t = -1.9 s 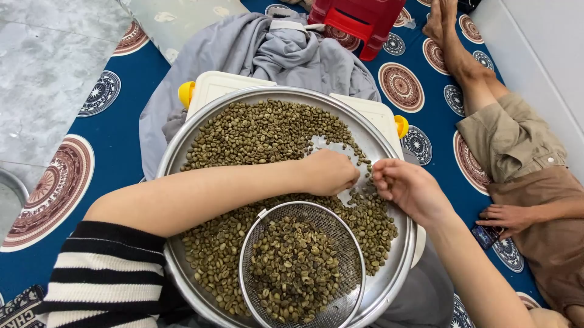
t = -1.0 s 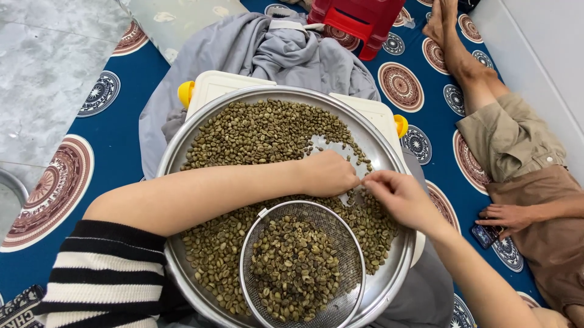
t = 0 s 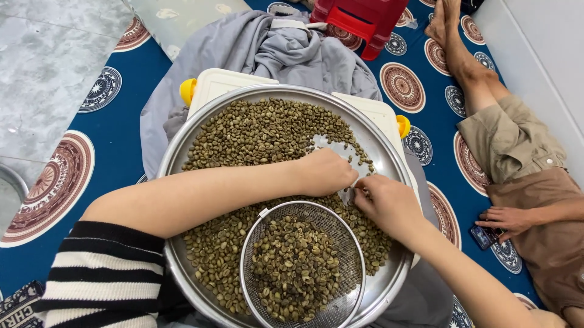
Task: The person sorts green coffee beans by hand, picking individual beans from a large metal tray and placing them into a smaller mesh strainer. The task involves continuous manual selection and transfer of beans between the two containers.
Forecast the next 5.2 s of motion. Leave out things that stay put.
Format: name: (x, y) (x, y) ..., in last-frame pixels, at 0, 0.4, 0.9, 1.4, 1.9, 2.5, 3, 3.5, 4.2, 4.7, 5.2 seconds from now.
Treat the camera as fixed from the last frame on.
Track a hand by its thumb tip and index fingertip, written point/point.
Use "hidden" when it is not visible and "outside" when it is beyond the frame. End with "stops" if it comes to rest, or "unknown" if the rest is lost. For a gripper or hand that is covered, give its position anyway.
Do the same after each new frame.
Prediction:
left hand: (340, 177)/(341, 176) (350, 161)/(346, 173) (347, 150)/(347, 161) (293, 130)/(297, 138) (291, 134)/(296, 139) (289, 136)/(292, 136) (260, 175)/(261, 168) (264, 171)/(267, 165) (247, 161)/(248, 167) (248, 177)/(248, 177) (243, 153)/(242, 165)
right hand: (357, 191)/(360, 188) (376, 179)/(366, 181) (351, 186)/(349, 180) (327, 171)/(315, 169) (336, 147)/(330, 144) (294, 166)/(291, 160) (296, 151)/(294, 157) (284, 171)/(279, 169) (272, 184)/(270, 180) (288, 158)/(299, 163) (281, 163)/(273, 156)

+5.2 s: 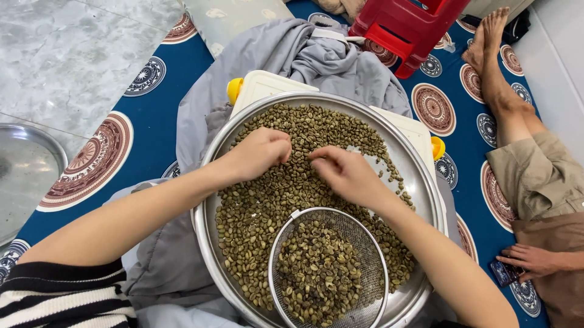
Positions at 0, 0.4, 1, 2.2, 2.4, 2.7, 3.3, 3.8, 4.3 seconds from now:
left hand: (285, 151)/(282, 163) (292, 170)/(295, 167) (309, 146)/(302, 148) (323, 140)/(324, 143) (328, 140)/(324, 148) (328, 122)/(324, 146) (306, 108)/(311, 129) (308, 149)/(304, 149) (309, 145)/(312, 139)
right hand: (318, 165)/(310, 158) (358, 170)/(360, 166) (322, 155)/(315, 148) (336, 139)/(330, 138) (335, 142)/(332, 139) (326, 147)/(321, 141) (314, 157)/(309, 153) (347, 131)/(339, 132) (325, 152)/(319, 148)

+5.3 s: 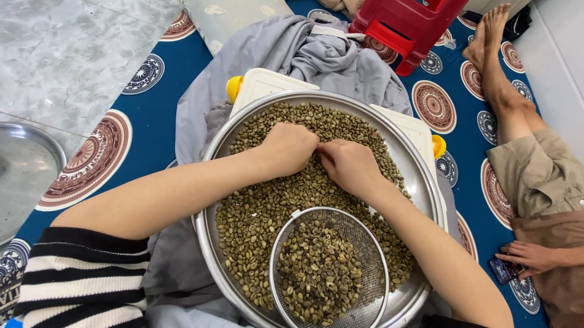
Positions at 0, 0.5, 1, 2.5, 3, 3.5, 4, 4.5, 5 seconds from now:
left hand: (307, 142)/(297, 150) (314, 142)/(309, 143) (327, 130)/(313, 151) (303, 148)/(302, 148) (309, 150)/(306, 150) (314, 144)/(312, 139) (293, 122)/(295, 127) (296, 122)/(298, 138) (299, 145)/(293, 144)
right hand: (325, 155)/(318, 148) (331, 159)/(332, 156) (340, 158)/(329, 157) (345, 140)/(338, 145) (326, 155)/(321, 151) (327, 157)/(325, 153) (332, 145)/(323, 146) (323, 152)/(315, 146) (346, 121)/(337, 120)

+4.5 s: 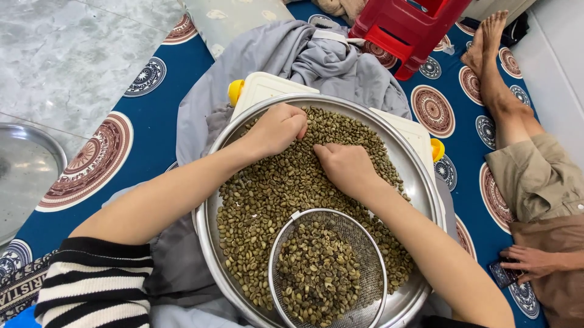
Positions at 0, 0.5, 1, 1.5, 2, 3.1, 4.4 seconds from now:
left hand: (298, 123)/(300, 139) (301, 146)/(294, 145) (305, 145)/(298, 142) (308, 106)/(290, 133) (302, 149)/(298, 152) (299, 128)/(296, 137) (303, 123)/(307, 133)
right hand: (325, 154)/(317, 147) (348, 122)/(339, 121) (320, 133)/(315, 133) (307, 146)/(301, 138) (345, 128)/(334, 127) (314, 163)/(312, 157) (327, 159)/(327, 157)

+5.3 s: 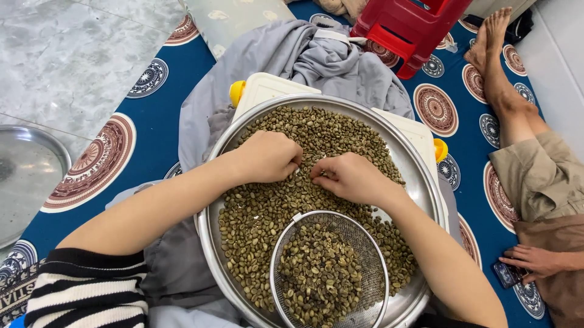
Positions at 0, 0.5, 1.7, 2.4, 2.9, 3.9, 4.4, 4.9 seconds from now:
left hand: (292, 164)/(291, 163) (299, 153)/(299, 155) (294, 165)/(293, 165) (293, 135)/(295, 150) (292, 137)/(291, 154) (299, 160)/(294, 162) (301, 150)/(299, 154) (304, 160)/(303, 158)
right hand: (321, 182)/(317, 180) (320, 167)/(315, 163) (320, 155)/(315, 152) (311, 165)/(307, 160) (304, 167)/(303, 160) (318, 167)/(320, 164) (349, 168)/(349, 173) (369, 284)/(329, 279)

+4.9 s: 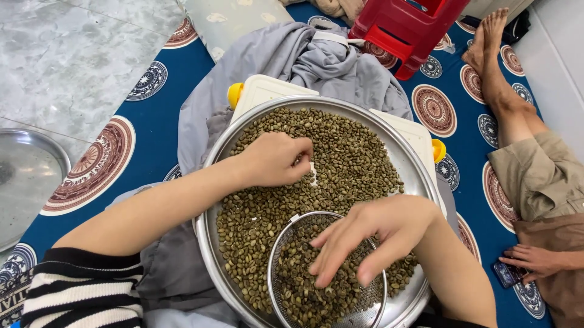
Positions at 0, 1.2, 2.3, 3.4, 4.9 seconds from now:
left hand: (303, 161)/(301, 159) (307, 156)/(307, 157) (315, 168)/(316, 168) (318, 142)/(326, 144) (320, 156)/(319, 150)
right hand: (366, 283)/(327, 279) (324, 176)/(324, 174) (336, 175)/(329, 172) (354, 161)/(343, 164) (340, 168)/(332, 164)

